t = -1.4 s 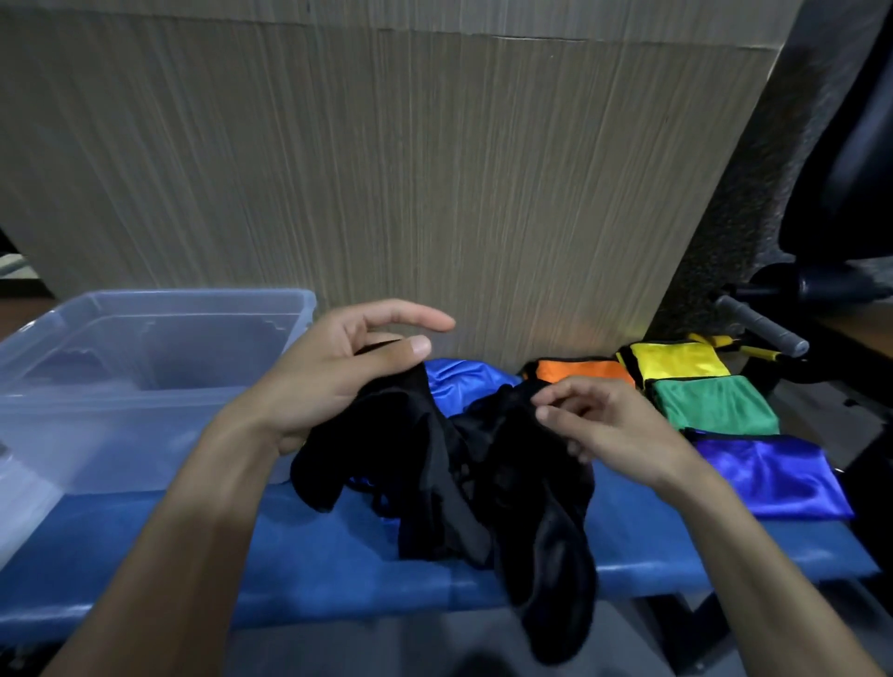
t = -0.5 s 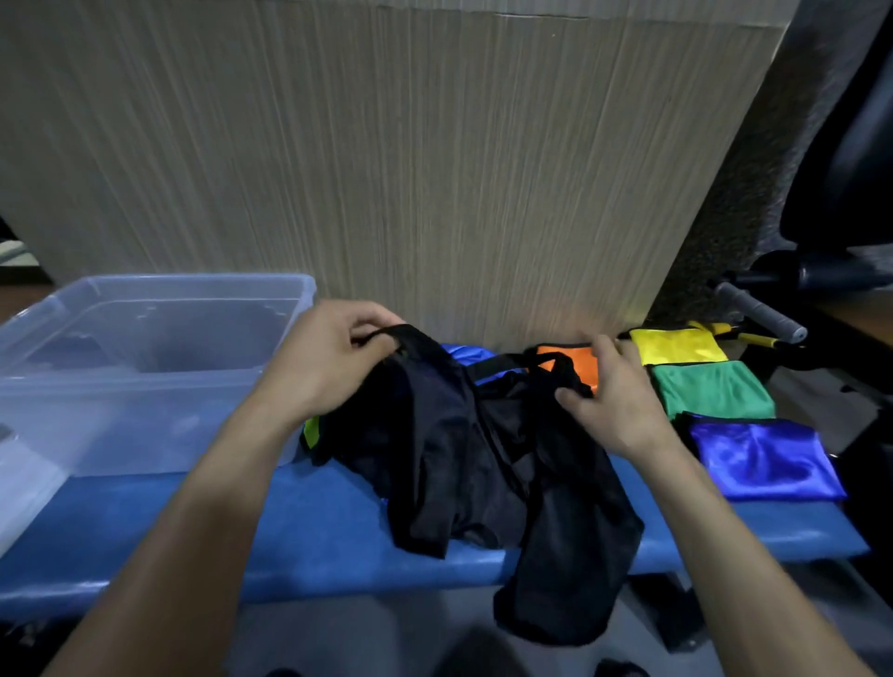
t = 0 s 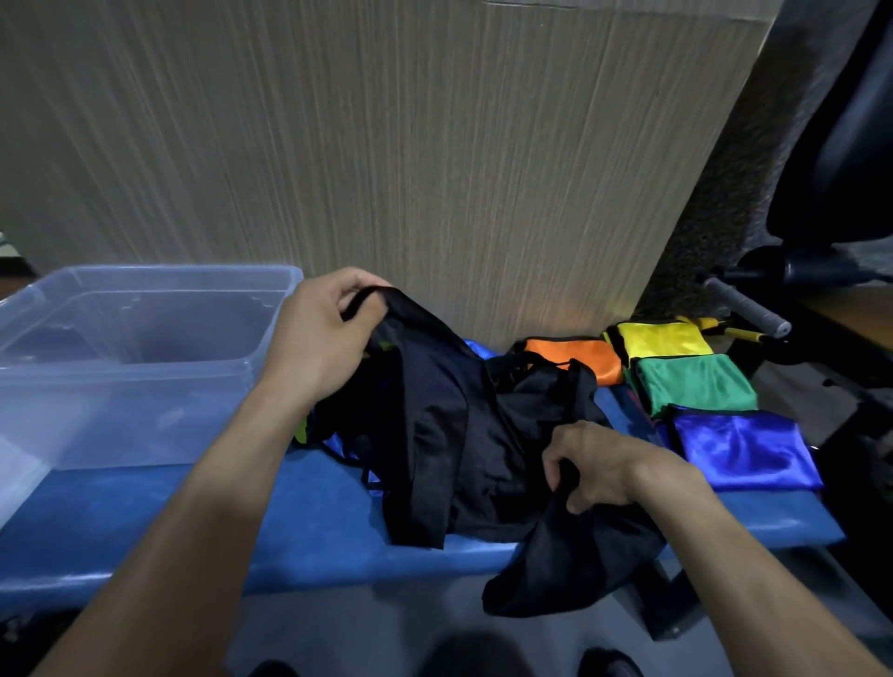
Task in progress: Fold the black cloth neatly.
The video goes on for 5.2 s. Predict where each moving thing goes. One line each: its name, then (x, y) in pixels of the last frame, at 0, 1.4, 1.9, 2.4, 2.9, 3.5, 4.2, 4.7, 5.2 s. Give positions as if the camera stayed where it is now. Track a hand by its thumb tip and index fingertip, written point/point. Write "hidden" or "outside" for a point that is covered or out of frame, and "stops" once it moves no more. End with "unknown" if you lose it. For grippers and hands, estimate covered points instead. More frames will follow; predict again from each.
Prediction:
black cloth vest: (481, 447) (490, 458) (511, 448) (507, 448) (495, 470) (486, 467) (459, 448) (506, 415) (434, 269)
left hand: (380, 295)/(398, 295) (495, 360)/(493, 371) (488, 366)/(478, 377) (454, 331)/(468, 337) (480, 307)/(475, 273) (468, 352)/(483, 304) (421, 321)/(391, 352) (411, 400)/(388, 421) unknown
right hand: (566, 507)/(555, 491) (509, 370)/(509, 328) (573, 333)/(547, 333) (596, 336)/(570, 353) (535, 400)/(492, 359) (485, 333)/(525, 353) (453, 274)/(467, 259) (671, 144)/(618, 151) outside

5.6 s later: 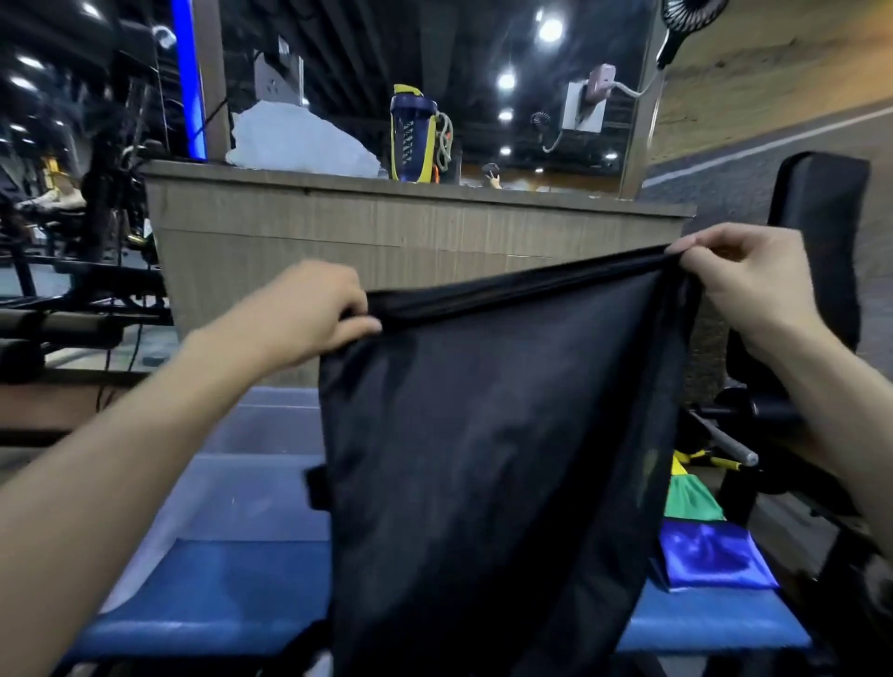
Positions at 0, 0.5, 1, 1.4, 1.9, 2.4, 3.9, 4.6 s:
black cloth vest: (495, 468) (457, 502) (469, 517) (409, 512) (418, 523) (488, 514) (444, 519) (473, 533)
left hand: (378, 321)/(348, 321) (365, 321)/(323, 340) (339, 364)/(340, 376) (331, 322)/(325, 329) (339, 359)/(322, 366) (345, 394)/(314, 406) (343, 342)/(358, 358) (351, 351)/(347, 380)
right hand: (685, 254)/(668, 246) (615, 407)/(617, 404) (605, 381)/(608, 390) (566, 441)/(561, 432) (564, 406)/(573, 412) (578, 336)/(583, 339) (600, 398)/(611, 397) (598, 387)/(604, 394)

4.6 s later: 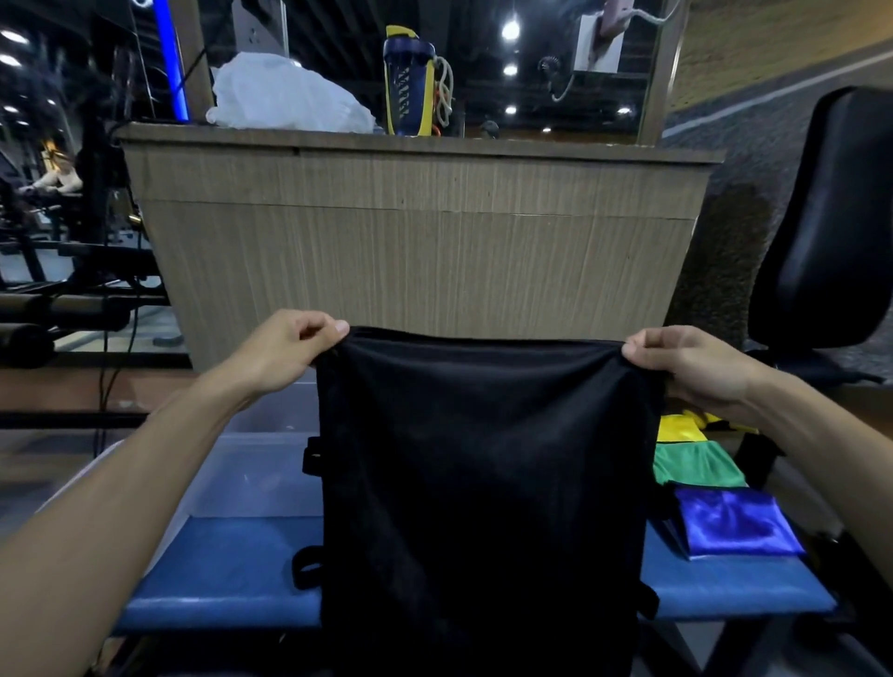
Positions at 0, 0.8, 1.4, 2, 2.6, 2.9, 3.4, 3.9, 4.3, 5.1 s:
black cloth vest: (486, 510) (462, 513) (477, 529) (529, 511) (460, 494) (465, 485) (503, 475) (608, 500) (638, 436) (503, 526)
left hand: (349, 323)/(346, 354) (486, 346)/(479, 370) (464, 325)/(483, 366) (467, 409)/(468, 398) (479, 233)/(457, 267) (466, 260)/(435, 266) (466, 229)/(438, 233) (702, 273)/(705, 277) (499, 251)/(508, 257) (442, 474)/(430, 466)
right hand: (618, 353)/(624, 360) (486, 338)/(493, 346) (463, 374)/(492, 366) (531, 336)/(517, 338) (555, 344)/(556, 338) (595, 308)/(594, 310) (582, 291)/(586, 292) (750, 356)/(766, 350) (561, 257)/(569, 250) (462, 444)/(454, 438)

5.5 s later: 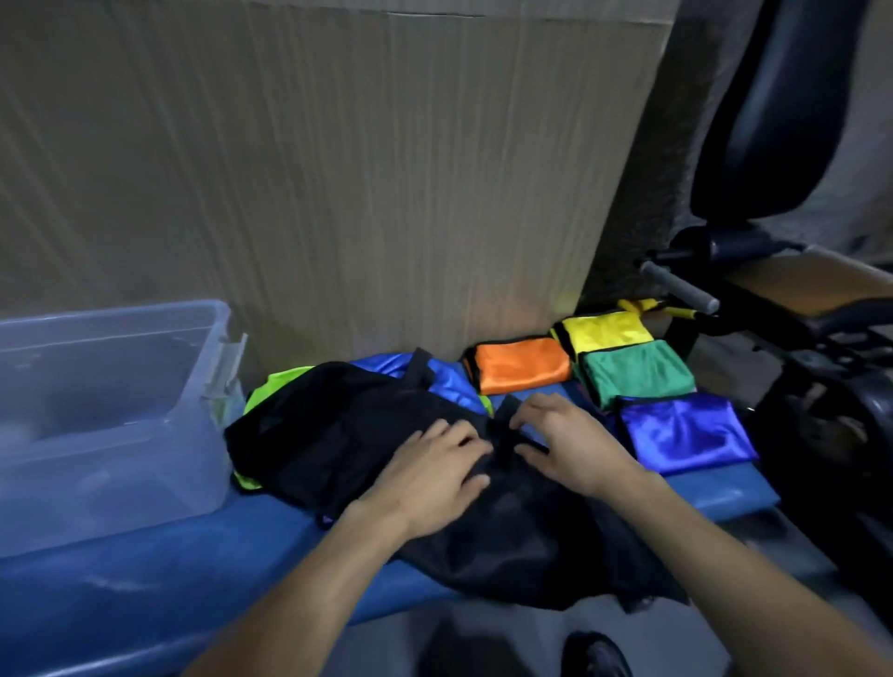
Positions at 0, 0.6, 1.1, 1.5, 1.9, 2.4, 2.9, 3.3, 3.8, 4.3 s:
black cloth vest: (453, 489) (451, 488) (444, 481) (433, 464) (420, 456) (425, 453) (426, 453) (424, 452) (415, 455) (413, 453)
left hand: (490, 475)/(493, 444) (493, 478)/(491, 439) (480, 468)/(480, 432) (453, 451)/(451, 420) (611, 512)/(591, 455) (564, 422)/(576, 443) (565, 424)/(569, 420) (529, 387)/(532, 396) (559, 428)/(563, 421) (554, 424)/(548, 419)
right hand: (518, 451)/(514, 428) (550, 473)/(567, 475) (571, 497)/(587, 498) (584, 457)/(589, 438) (562, 417)/(573, 429) (584, 431)/(569, 398) (570, 426)/(569, 400) (577, 421)/(572, 390) (569, 419)/(570, 384) (570, 407)/(565, 391)

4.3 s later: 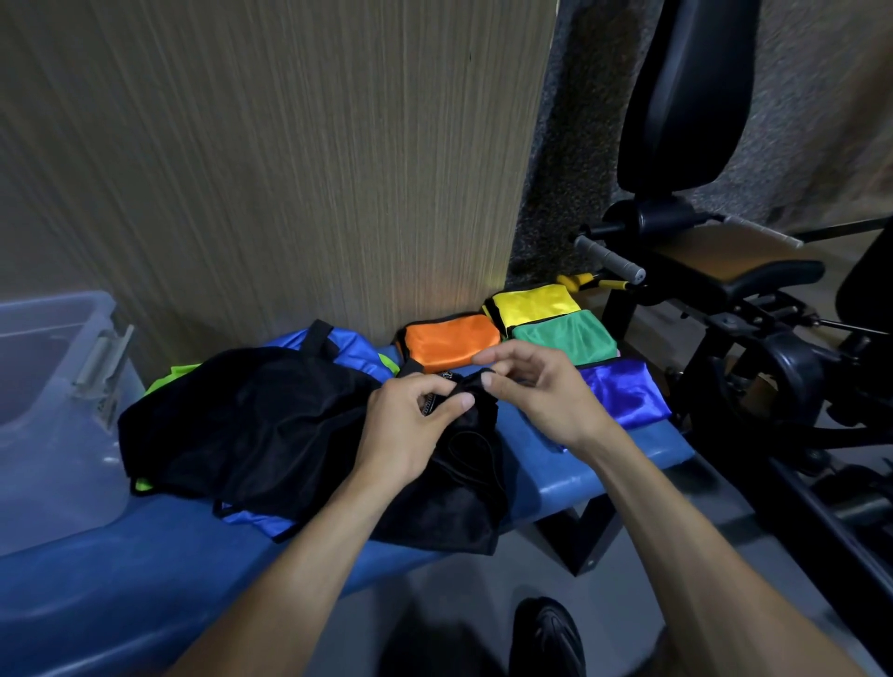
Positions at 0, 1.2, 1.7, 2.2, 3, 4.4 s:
black cloth vest: (321, 440) (322, 441) (323, 442) (328, 443) (348, 442) (345, 444)
left hand: (469, 397)/(464, 393) (458, 398)/(464, 403) (460, 402)/(463, 405) (472, 394)/(482, 393) (510, 393)/(524, 372) (549, 360)/(545, 362)
right hand: (483, 379)/(478, 363) (484, 389)/(499, 380) (479, 381)/(477, 364) (508, 358)/(498, 344) (571, 385)/(535, 359) (543, 416)/(564, 389)

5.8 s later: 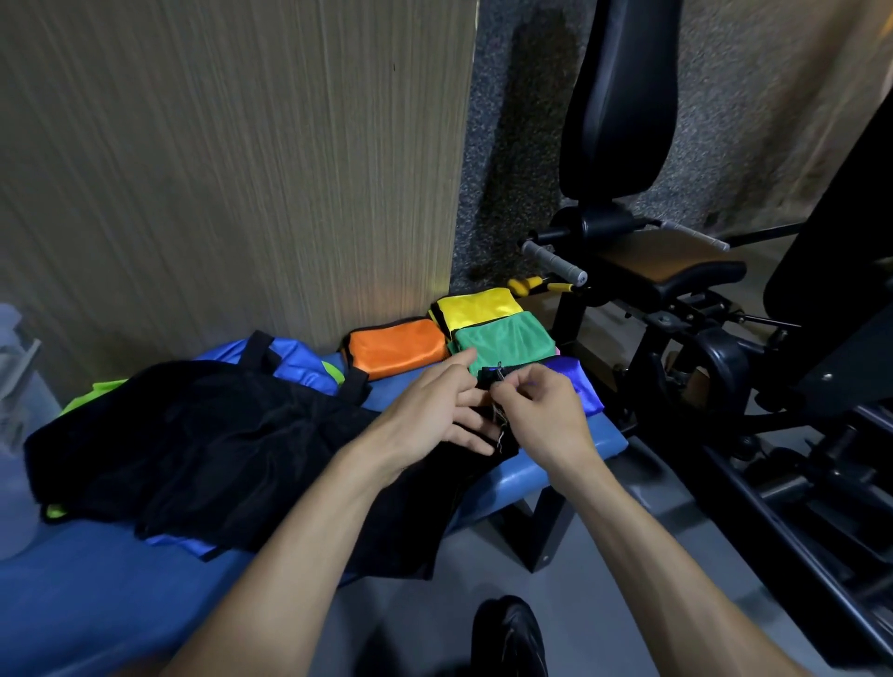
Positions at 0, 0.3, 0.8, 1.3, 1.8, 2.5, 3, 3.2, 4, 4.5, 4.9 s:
black cloth vest: (272, 461) (281, 457) (309, 465) (343, 469) (316, 474) (262, 477) (268, 477) (268, 475) (257, 464) (264, 468) (269, 469)
left hand: (465, 380)/(473, 346) (434, 397)/(457, 382) (377, 447)/(382, 423) (338, 469)/(340, 422) (308, 428)/(319, 414) (228, 373)/(236, 398) (235, 402)/(224, 418) (227, 405)/(233, 416) (175, 355)/(155, 395) (139, 363)/(154, 379) (174, 361)/(181, 361)
right hand: (494, 385)/(501, 397) (544, 400)/(556, 419) (519, 428)/(527, 443) (565, 362)/(571, 386) (422, 357)/(428, 367) (243, 364)/(222, 381) (260, 366)/(249, 352) (245, 377)/(229, 355) (236, 366)/(247, 351) (348, 402)/(369, 407) (332, 418)/(338, 395)

